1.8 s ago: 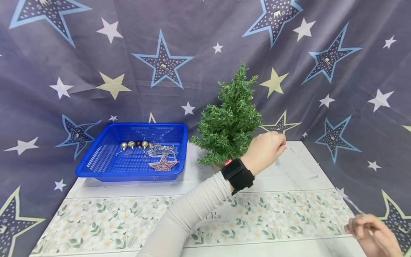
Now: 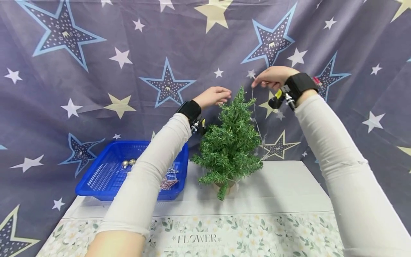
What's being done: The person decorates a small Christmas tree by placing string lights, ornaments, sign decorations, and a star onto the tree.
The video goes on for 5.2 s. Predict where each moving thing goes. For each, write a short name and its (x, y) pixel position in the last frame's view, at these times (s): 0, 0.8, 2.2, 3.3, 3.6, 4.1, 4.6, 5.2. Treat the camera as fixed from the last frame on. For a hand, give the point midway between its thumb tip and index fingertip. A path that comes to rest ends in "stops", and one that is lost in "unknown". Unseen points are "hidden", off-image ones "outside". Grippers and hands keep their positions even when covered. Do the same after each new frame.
white star string lights: (254, 114) (239, 88) (257, 77) (234, 161) (240, 150) (248, 142) (253, 138) (254, 136)
left hand: (222, 94) (222, 90) (206, 88) (190, 143) (194, 147) (204, 130) (229, 98) (235, 98)
right hand: (245, 86) (238, 96) (270, 70) (246, 161) (272, 155) (288, 139) (291, 127) (295, 123)

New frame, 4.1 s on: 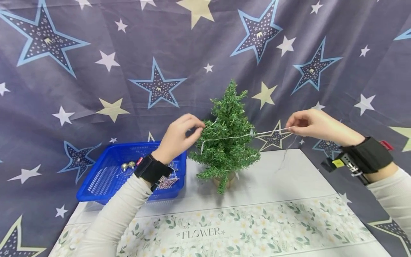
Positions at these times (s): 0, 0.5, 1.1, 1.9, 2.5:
white star string lights: (241, 136) (247, 131) (247, 130) (249, 136) (247, 129)
left hand: (196, 127) (219, 93) (225, 92) (225, 93) (220, 82)
right hand: (280, 130) (284, 118) (287, 113) (310, 124) (269, 68)

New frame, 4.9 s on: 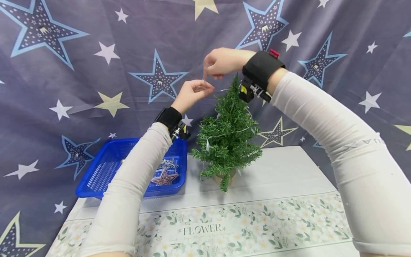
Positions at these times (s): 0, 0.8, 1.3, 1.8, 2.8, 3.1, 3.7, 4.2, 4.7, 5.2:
left hand: (205, 91) (210, 102) (211, 101) (211, 102) (214, 105) (214, 106) (215, 107) (214, 107) (212, 103) (195, 102)
right hand: (200, 77) (224, 97) (230, 96) (225, 93) (235, 85) (232, 87) (237, 91) (235, 92) (236, 84) (236, 75)

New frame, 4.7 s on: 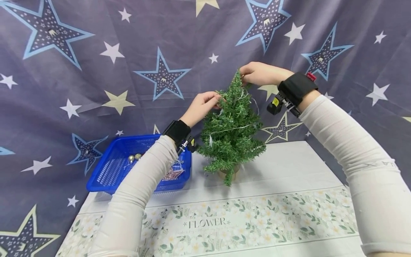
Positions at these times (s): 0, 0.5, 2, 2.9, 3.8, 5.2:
gold ball ornament: hidden hidden (151, 154) (151, 154) hidden (152, 140)
left hand: (214, 100) (197, 98) (141, 152) (142, 157) (144, 160) (137, 129)
right hand: (237, 80) (237, 71) (180, 162) stops

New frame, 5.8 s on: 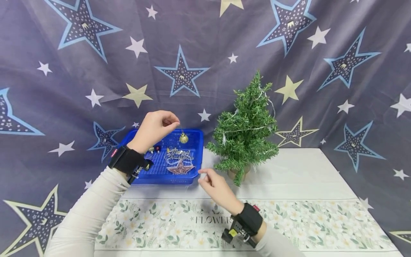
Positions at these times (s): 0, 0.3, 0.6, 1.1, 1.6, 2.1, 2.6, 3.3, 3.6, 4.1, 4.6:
gold ball ornament: (184, 138) (196, 153) (209, 162) (221, 177) (226, 177) (226, 166) (223, 144) (229, 103) (232, 99) (233, 103) (232, 108)
left hand: (172, 124) (186, 135) (200, 144) (211, 161) (210, 166) (213, 155) (212, 131) (218, 93) (220, 91) (224, 94) (225, 99)
right hand: (192, 172) (201, 151) (206, 150) (214, 164) (218, 163) (213, 152) (213, 128) (223, 87) (227, 86) (228, 89) (229, 90)

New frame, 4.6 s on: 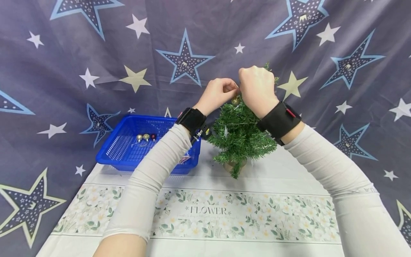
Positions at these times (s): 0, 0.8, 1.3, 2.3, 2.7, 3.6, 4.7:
left hand: (231, 91) (228, 93) (196, 89) (148, 134) (146, 143) (146, 143) (145, 133)
right hand: (238, 82) (236, 81) (200, 113) (190, 153) stops

